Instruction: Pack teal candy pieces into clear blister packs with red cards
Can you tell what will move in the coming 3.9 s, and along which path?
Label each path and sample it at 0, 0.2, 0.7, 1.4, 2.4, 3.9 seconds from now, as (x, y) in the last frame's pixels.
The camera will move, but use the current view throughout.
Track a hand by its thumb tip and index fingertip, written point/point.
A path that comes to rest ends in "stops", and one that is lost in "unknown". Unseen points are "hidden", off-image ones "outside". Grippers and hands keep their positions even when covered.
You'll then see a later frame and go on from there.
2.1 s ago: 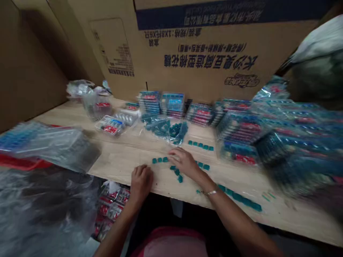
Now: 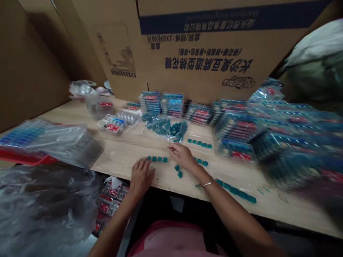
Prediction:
teal square candy: (180, 174) (180, 174) (180, 177) (172, 173) hidden hidden
left hand: (152, 170)/(152, 163) (169, 173)/(171, 175) (179, 178)/(179, 178) (172, 174)/(170, 177) (163, 179)/(168, 177) (130, 164)/(133, 163)
right hand: (170, 154)/(167, 152) (187, 172)/(183, 172) (182, 180)/(182, 176) (173, 177)/(173, 176) (170, 162)/(169, 161) (181, 162)/(178, 163)

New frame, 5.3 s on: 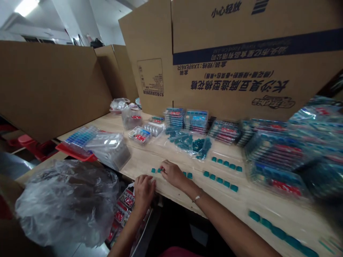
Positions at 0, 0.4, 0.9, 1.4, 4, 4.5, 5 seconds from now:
left hand: (154, 181)/(154, 179) (148, 176)/(149, 178) (153, 172)/(151, 175) (156, 189)/(154, 194) unknown
right hand: (164, 173)/(160, 173) (167, 173)/(163, 172) (228, 208)/(225, 212) (165, 185)/(162, 186) unknown

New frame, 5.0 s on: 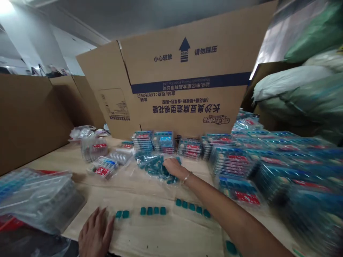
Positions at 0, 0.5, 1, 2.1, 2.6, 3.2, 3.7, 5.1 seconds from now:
teal square candy: hidden (177, 189) (179, 228) (158, 246) (162, 243) (173, 248) (165, 250) (138, 209)
left hand: (109, 220)/(106, 211) (112, 218)/(106, 209) (176, 231)/(174, 228) (155, 252)/(157, 248) (163, 251)/(165, 240) (170, 253)/(174, 248) (167, 251)/(163, 251) (176, 236)/(182, 232)
right hand: (165, 167)/(165, 170) (172, 188)/(167, 190) (181, 231)/(174, 221) (160, 250)/(159, 240) (165, 243)/(165, 238) (176, 254)/(169, 244) (166, 256)/(169, 248) (194, 233)/(188, 231)

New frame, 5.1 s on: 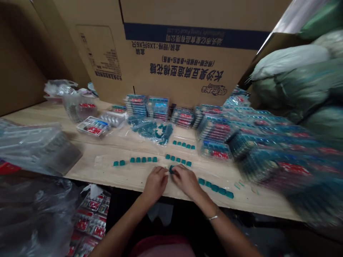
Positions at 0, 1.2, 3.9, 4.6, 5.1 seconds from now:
teal square candy: (171, 171) (115, 177) (110, 165) stops
teal square candy: (173, 168) (173, 168) (159, 176) (161, 180) (140, 187)
left hand: (164, 176)/(169, 174) (112, 180)/(112, 179) (165, 181)/(162, 175) (158, 188)/(162, 178) (136, 192)/(141, 185)
right hand: (177, 174)/(173, 173) (114, 180)/(117, 177) (161, 175)/(160, 177) (162, 182)/(159, 181) (138, 189)/(142, 188)

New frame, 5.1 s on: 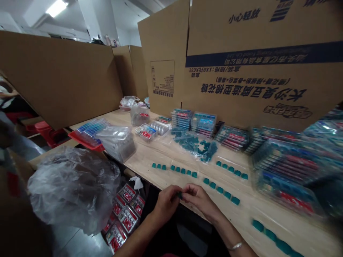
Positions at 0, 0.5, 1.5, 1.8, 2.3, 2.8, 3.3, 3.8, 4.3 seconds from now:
teal square candy: (180, 194) (148, 166) (151, 163) stops
teal square candy: hidden hidden (202, 142) (184, 183) (180, 195) (166, 185) (147, 161) (146, 162) (143, 157)
left hand: (177, 197)/(182, 192) (148, 175)/(147, 172) (161, 171)/(158, 163) (185, 181)/(184, 182) (181, 198)/(183, 195) (167, 186)/(163, 185) (145, 169)/(146, 167) (144, 169)/(147, 169) (144, 164)/(144, 165)
right hand: (181, 195)/(184, 195) (149, 166)/(147, 166) (202, 145)/(199, 144) (183, 188)/(183, 186) (186, 198)/(181, 200) (167, 187)/(168, 188) (145, 163)/(144, 162) (147, 163)/(145, 163) (146, 141)/(145, 143)

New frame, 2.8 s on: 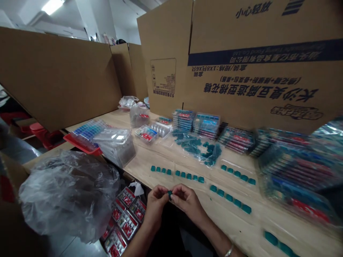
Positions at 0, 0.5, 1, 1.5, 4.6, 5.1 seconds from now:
teal square candy: (170, 193) (148, 166) (148, 166) (147, 158) stops
left hand: (171, 196)/(167, 193) (146, 175)/(148, 173) (146, 175)/(148, 175) (145, 169)/(145, 170) unknown
right hand: (171, 197)/(173, 197) (146, 168)/(145, 166) (148, 168)/(146, 167) (147, 144)/(146, 146) unknown

